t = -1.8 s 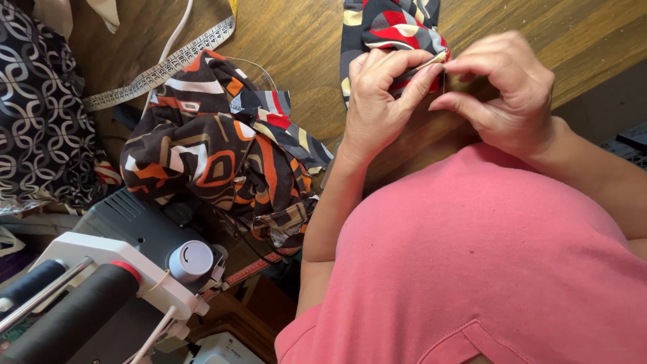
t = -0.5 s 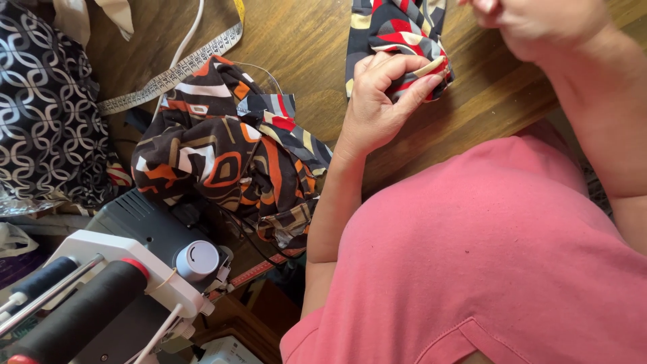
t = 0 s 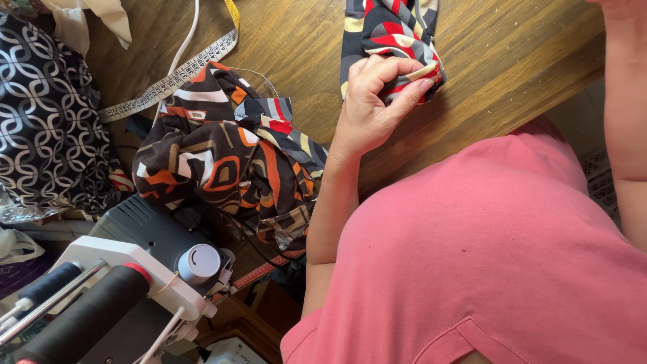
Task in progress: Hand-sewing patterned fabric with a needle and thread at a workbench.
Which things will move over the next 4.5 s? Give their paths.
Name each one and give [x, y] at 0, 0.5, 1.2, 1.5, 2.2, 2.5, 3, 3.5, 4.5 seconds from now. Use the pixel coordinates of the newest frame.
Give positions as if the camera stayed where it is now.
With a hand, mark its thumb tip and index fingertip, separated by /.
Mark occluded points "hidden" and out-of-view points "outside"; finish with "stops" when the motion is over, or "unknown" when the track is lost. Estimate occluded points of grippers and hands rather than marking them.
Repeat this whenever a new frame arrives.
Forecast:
left hand: [428, 85]/[425, 78] [428, 83]/[412, 86] [418, 88]/[417, 77] [427, 78]/[414, 70] [413, 71]/[405, 64] [403, 74]/[402, 64] [393, 78]/[394, 66] [394, 77]/[394, 63] [395, 75]/[398, 68]

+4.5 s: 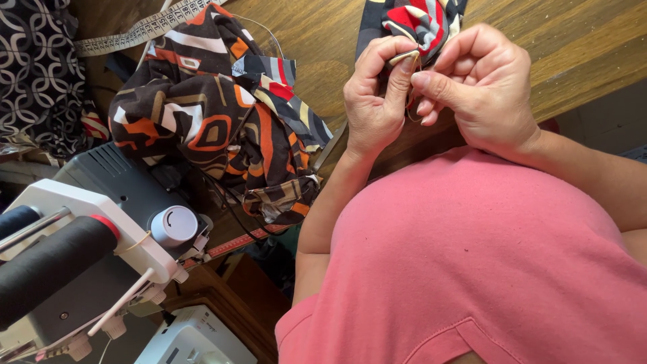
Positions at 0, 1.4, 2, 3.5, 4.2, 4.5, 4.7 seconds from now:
red, navy and cream patterned fabric: [417, 32] [410, 29] [401, 32] [409, 36] [415, 39] [422, 39] [428, 41]
sewing needle with thread: [420, 65] [420, 55] [423, 35] outside hidden hidden hidden
left hand: [409, 59]/[413, 51] [411, 59]/[419, 46] [410, 58]/[417, 49] [402, 58]/[408, 45] [411, 61]/[404, 62] [417, 59]/[418, 57] [427, 61]/[424, 66]
right hand: [414, 75]/[441, 66] [409, 87]/[426, 59] [432, 44]/[424, 29] [462, 9]/[462, 18] [429, 80]/[457, 75] [442, 71]/[477, 70] [433, 61]/[458, 67]

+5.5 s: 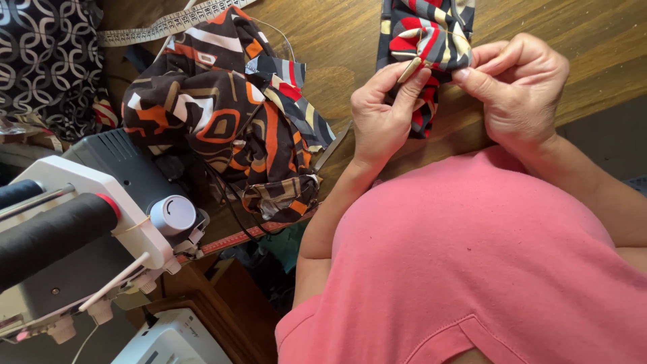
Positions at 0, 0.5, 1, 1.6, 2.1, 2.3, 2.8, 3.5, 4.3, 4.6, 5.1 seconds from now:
red, navy and cream patterned fabric: [429, 51] [424, 49] [426, 52] [425, 53] [429, 55] [425, 56] [423, 60] [425, 64] [425, 64] [428, 66] [431, 63]
sewing needle with thread: hidden hidden hidden hidden hidden [443, 59] [439, 66] [440, 73] [446, 77] [448, 72] [440, 99]
left hand: [425, 75]/[424, 65] [430, 77]/[427, 65] [429, 82]/[426, 71] [428, 77]/[428, 65] [433, 77]/[435, 64] [433, 81]/[432, 68] [430, 83]/[433, 71] [437, 92]/[442, 80] stops
right hand: [456, 71]/[487, 78] [439, 84]/[467, 87] [427, 101]/[454, 105] [493, 45]/[496, 55] unknown

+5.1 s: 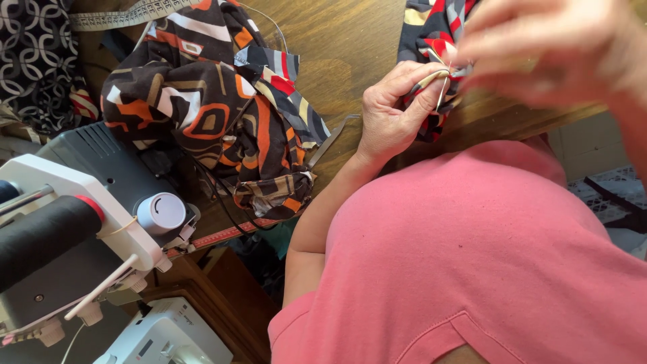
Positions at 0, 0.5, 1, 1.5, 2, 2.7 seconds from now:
red, navy and cream patterned fabric: [433, 53] [447, 50] [449, 48] [448, 46] [447, 48] [439, 46]
sewing needle with thread: [442, 93] [443, 102] [456, 81] [462, 82] [467, 77] [455, 51]
left hand: [441, 84]/[445, 68] [441, 80]/[447, 67] [442, 80]/[452, 67] [447, 83]/[455, 69] stops
right hand: [464, 76]/[448, 54] [467, 142]/[459, 137] [463, 89]/[466, 81] [469, 81]/[479, 79] [476, 73]/[485, 67] [461, 47]/[458, 49]

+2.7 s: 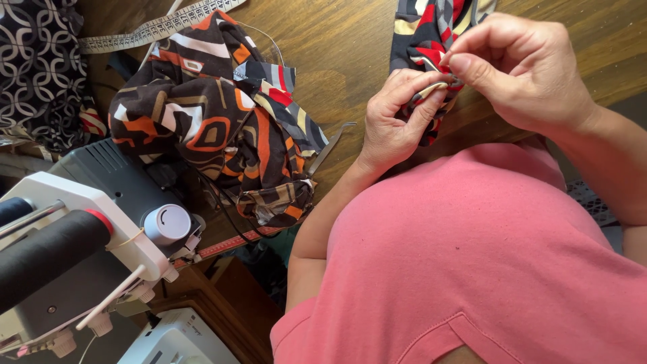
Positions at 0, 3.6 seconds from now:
red, navy and cream patterned fabric: [429, 55] [440, 69]
left hand: [442, 93]/[447, 78] [438, 92]/[442, 61]
right hand: [451, 55]/[448, 57] [540, 58]/[537, 27]

